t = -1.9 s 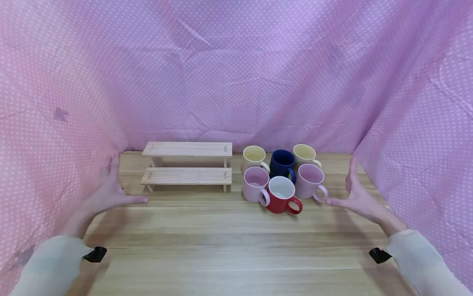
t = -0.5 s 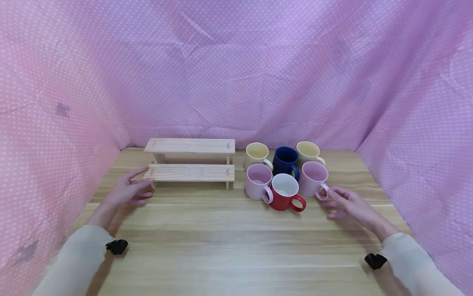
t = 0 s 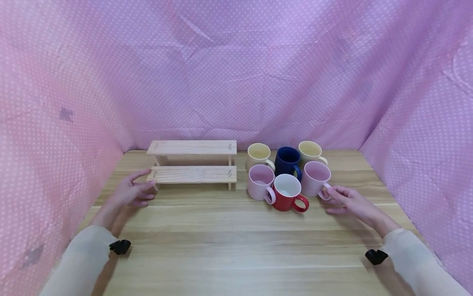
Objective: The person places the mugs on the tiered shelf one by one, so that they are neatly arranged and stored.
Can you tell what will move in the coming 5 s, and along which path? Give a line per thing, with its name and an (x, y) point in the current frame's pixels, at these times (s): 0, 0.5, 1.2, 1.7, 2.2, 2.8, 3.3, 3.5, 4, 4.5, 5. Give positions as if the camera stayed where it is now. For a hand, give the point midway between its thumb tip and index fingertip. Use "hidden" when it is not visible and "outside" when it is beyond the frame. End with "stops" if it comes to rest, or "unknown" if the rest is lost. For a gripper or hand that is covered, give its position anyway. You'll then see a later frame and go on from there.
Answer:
pink mug: (316, 178) (317, 178) (316, 178) (316, 178) (316, 178) (323, 170) (305, 152) (286, 148) (232, 138) (187, 138) (169, 132)
right hand: (326, 195) (325, 193) (325, 196) (325, 195) (324, 193) (337, 189) (325, 171) (304, 164) (246, 150) (198, 145) (172, 137)

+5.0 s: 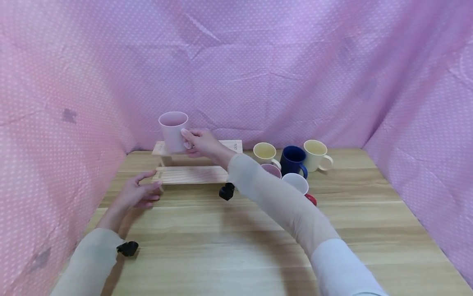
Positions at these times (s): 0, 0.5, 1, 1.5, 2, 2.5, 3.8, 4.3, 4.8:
pink mug: (174, 132) (163, 135) stops
right hand: (178, 137) (165, 137) (163, 137) (163, 139) (168, 138) (182, 139) (314, 181) (309, 203) (306, 204)

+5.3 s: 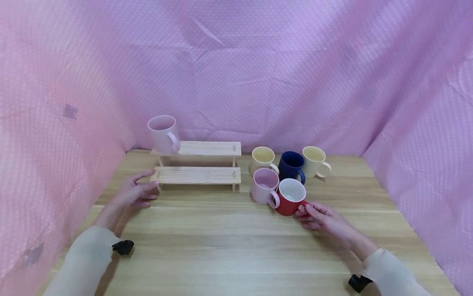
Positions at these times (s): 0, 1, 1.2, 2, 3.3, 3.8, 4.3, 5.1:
red mug with white inside: (291, 197) (292, 197) (291, 198) (302, 184) (289, 167) (250, 149) (216, 132) (195, 132)
right hand: (302, 212) (302, 212) (301, 212) (314, 200) (303, 183) (262, 162) (222, 140) (197, 138)

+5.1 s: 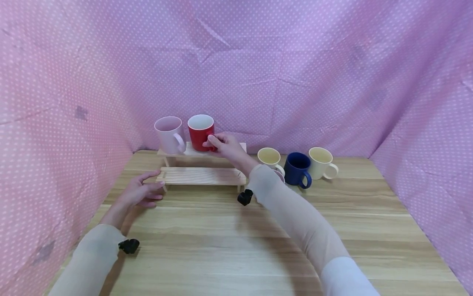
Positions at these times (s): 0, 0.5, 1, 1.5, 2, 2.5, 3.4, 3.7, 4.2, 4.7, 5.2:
pink mug: (272, 189) (272, 189) (272, 189) (272, 189) (272, 189) (272, 189) (272, 189) (272, 189) (279, 186) (282, 188) (283, 190)
right hand: (203, 139) (202, 140) (203, 139) (203, 141) (203, 141) (216, 142) (287, 196) (282, 202) stops

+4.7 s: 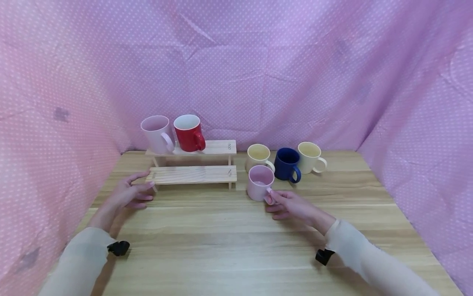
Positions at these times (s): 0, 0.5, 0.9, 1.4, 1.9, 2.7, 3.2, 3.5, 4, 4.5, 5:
pink mug: (260, 183) (260, 184) (260, 184) (259, 184) (259, 184) (255, 187) (249, 166) (244, 145) (224, 133) (217, 134) (216, 134)
right hand: (269, 199) (269, 200) (268, 201) (265, 197) (267, 201) (263, 200) (264, 180) (258, 159) (235, 141) (226, 141) (225, 142)

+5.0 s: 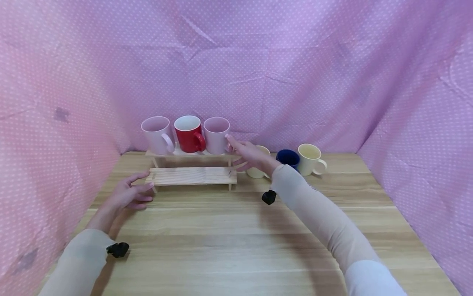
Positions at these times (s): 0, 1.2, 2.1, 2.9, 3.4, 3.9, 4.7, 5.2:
right hand: (225, 143) (221, 144) (270, 136) (325, 156) (320, 164) (322, 162) (318, 168) (317, 168)

